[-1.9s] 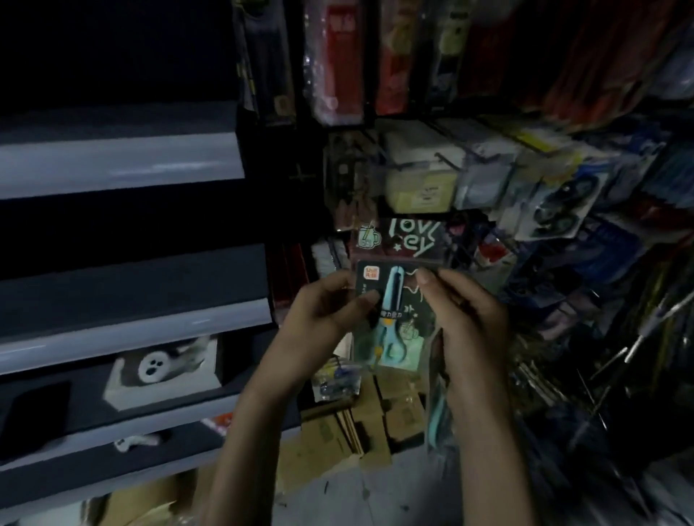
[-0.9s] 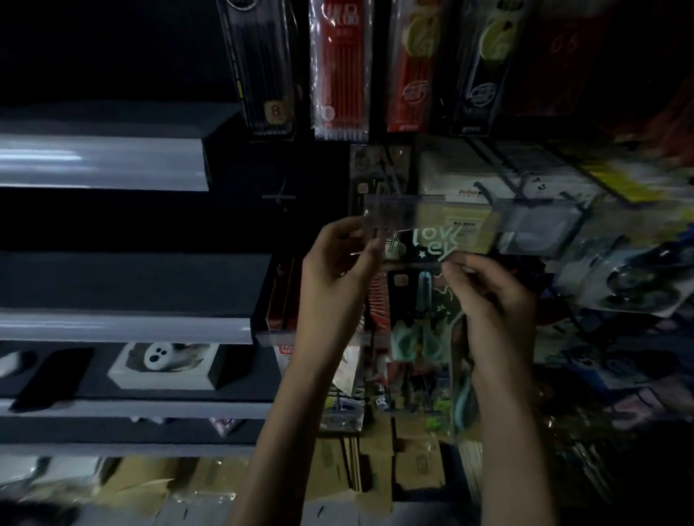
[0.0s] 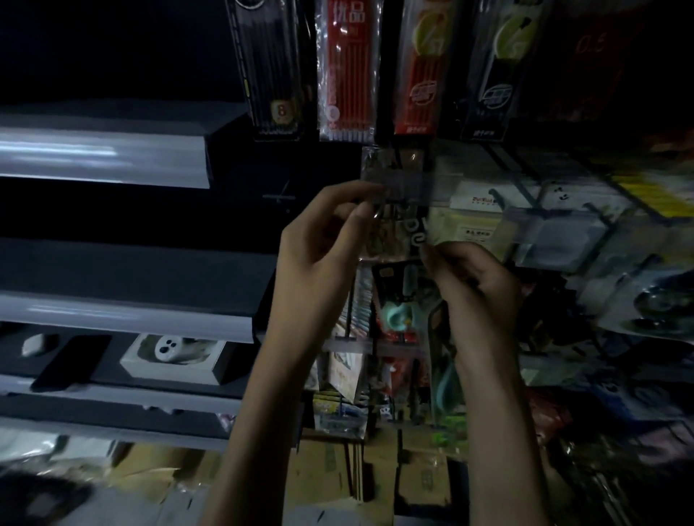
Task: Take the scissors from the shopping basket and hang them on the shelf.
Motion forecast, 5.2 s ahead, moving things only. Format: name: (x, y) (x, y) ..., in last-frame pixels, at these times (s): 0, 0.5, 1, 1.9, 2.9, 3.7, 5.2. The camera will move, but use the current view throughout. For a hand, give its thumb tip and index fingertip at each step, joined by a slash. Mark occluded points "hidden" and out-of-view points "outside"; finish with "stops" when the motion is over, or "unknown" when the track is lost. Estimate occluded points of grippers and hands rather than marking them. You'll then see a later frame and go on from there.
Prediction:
pack of mint-green scissors: (397, 273) (390, 255) (390, 256) (390, 258) (392, 239) (389, 211) (388, 213)
pack of mint-green scissors: (444, 363) (407, 329) (403, 319) (413, 319) (417, 361) (398, 342) (412, 358)
clear plastic price-tag flap: (410, 187) (408, 187) (401, 186) (403, 216) stops
left hand: (363, 209)/(384, 196) (365, 255)/(368, 192) (369, 257)/(371, 197) (357, 268)/(364, 261) (366, 286)/(369, 283) (361, 267)/(359, 251) (357, 281)/(356, 264)
right hand: (427, 246)/(427, 253) (422, 226)/(422, 226) (412, 222)/(412, 224) (414, 224)/(414, 240) (406, 263)/(410, 286) (401, 254)/(416, 242) (416, 272)/(409, 274)

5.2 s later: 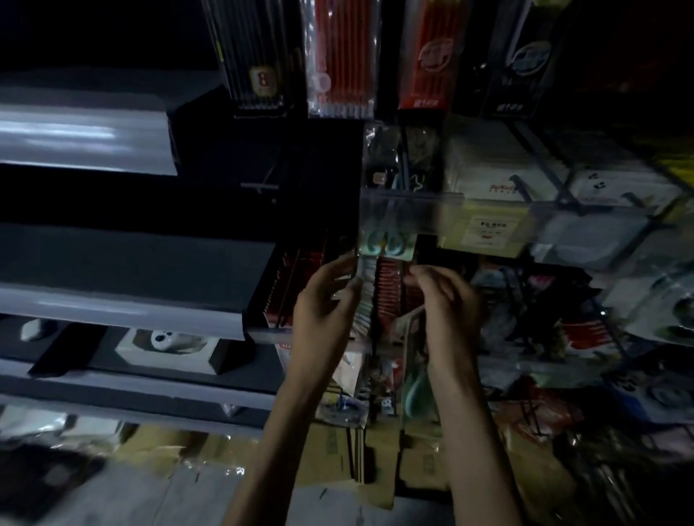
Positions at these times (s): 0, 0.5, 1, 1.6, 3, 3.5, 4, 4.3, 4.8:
pack of mint-green scissors: (415, 363) (429, 377) (444, 392) (454, 382) (432, 381) (402, 311) (394, 286) (398, 275) (399, 268)
clear plastic price-tag flap: (408, 212) (408, 212) (408, 212) (408, 212) (401, 213) (396, 171) (398, 168) (405, 165) (402, 195)
left hand: (355, 278)/(355, 258) (387, 293)/(375, 336) (457, 342)/(437, 340) (440, 350)/(448, 353) (354, 269)/(375, 220) (330, 241)/(410, 174) (323, 232)/(402, 176) (329, 231)/(400, 180) (310, 259)/(383, 233)

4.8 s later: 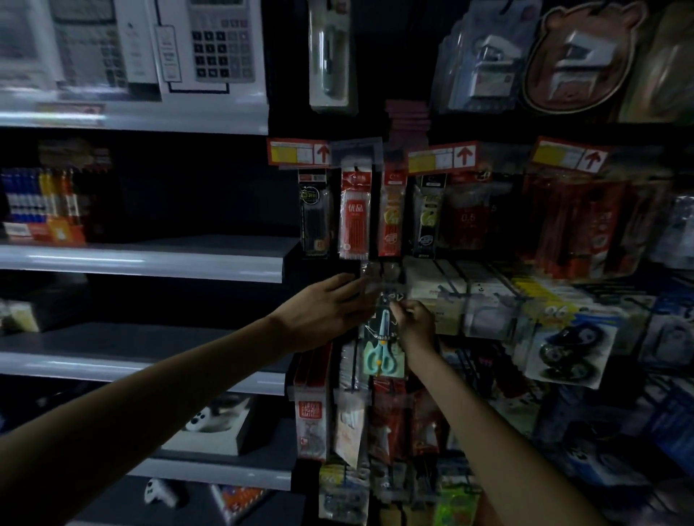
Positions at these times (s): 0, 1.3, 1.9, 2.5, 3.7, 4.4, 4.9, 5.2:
pack of mint-green scissors: (384, 334) (381, 329) (380, 309) (379, 305) (381, 304) (377, 305) (377, 305) hidden
left hand: (343, 318)/(375, 305) (361, 358)/(361, 355) (370, 348)/(366, 328) (372, 359)/(371, 328) (365, 335)/(363, 331) (352, 358)/(349, 358) (216, 457)/(211, 421) outside
right hand: (392, 304)/(392, 310) (385, 351)/(400, 344) (380, 332)/(394, 322) (376, 343)/(393, 320) (387, 332)/(395, 327) (361, 357)/(370, 341) (223, 419)/(230, 381) outside/(70, 522)

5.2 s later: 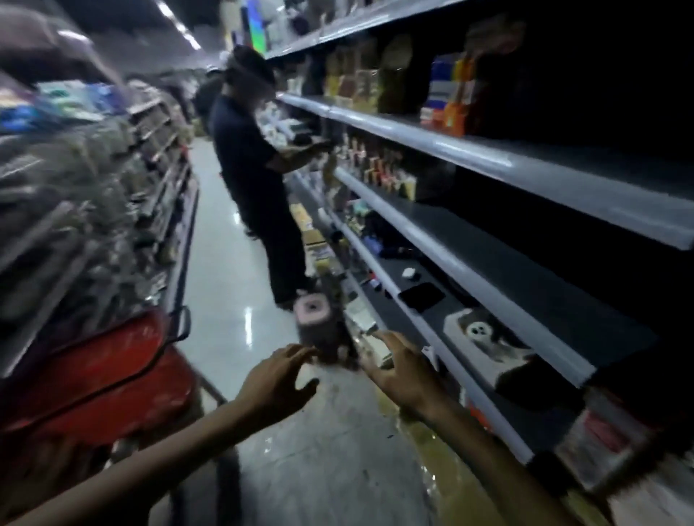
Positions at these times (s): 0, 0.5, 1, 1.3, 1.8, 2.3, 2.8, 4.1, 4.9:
pack of mint-green scissors: hidden hidden hidden hidden (155, 379) (155, 379) (127, 371) (111, 357) (111, 241)
pack of mint-green scissors: hidden hidden hidden hidden (137, 360) (148, 372) (117, 359) (112, 338) (151, 225)
left hand: (318, 383)/(319, 354) (169, 388)/(172, 372) (110, 384)/(113, 377) (93, 385)/(95, 388) (108, 383)/(105, 401) (108, 379)/(108, 395) (90, 368)/(93, 372) (93, 342)/(98, 340) (89, 225)/(99, 225)
right hand: (362, 361)/(373, 334) (216, 361)/(226, 339) (138, 355)/(141, 353) (133, 356)/(138, 354) (144, 370)/(150, 370) (164, 373)/(171, 368) (138, 353)/(129, 357) (115, 321)/(115, 324) (158, 204)/(163, 199)

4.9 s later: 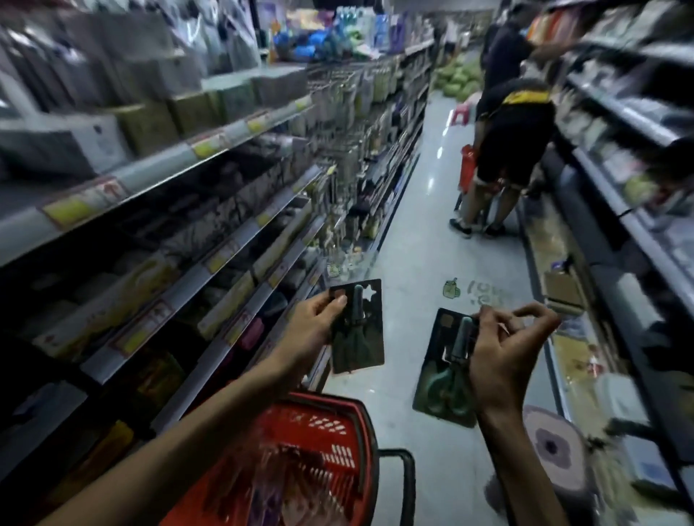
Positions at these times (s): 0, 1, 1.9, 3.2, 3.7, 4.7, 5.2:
pack of mint-green scissors: (356, 314) (614, 341) hidden hidden hidden hidden hidden
pack of mint-green scissors: (453, 352) outside hidden hidden hidden hidden hidden
left hand: (341, 300)/(356, 301) (644, 307)/(660, 321) unknown
right hand: (489, 308)/(513, 310) outside unknown

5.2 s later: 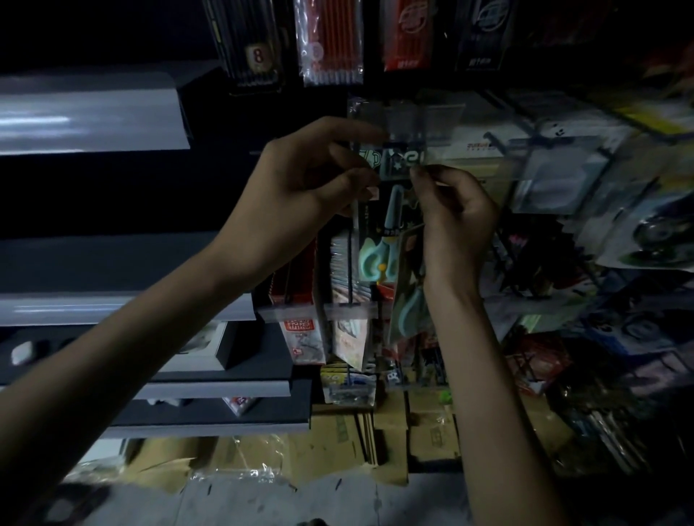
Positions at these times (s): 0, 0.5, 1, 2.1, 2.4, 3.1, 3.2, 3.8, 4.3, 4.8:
pack of mint-green scissors: (387, 217) (384, 215) (390, 218) (387, 193) (388, 188) (381, 175) stops
pack of mint-green scissors: (408, 287) (415, 284) (437, 288) (443, 336) (440, 345) (421, 308) (421, 307) (425, 315) (431, 330) (450, 325)
clear plastic price-tag flap: (412, 123) (404, 162) stops
left hand: (360, 174)/(376, 141) (351, 211)/(368, 191) (369, 237)/(362, 240) (360, 239)/(356, 232) (362, 248)/(362, 228) (357, 235)/(354, 214) (357, 235)/(354, 213) (354, 238)/(353, 214) (380, 268)/(383, 254) (400, 366)/(424, 321)
right hand: (420, 172)/(417, 176) (415, 173)/(417, 178) (412, 174)/(414, 184) (408, 234)/(419, 227) (409, 247)/(421, 213) (395, 218)/(404, 201) (394, 216)/(404, 201) (403, 220)/(412, 209) (453, 242)/(446, 240) (475, 269)/(465, 266)

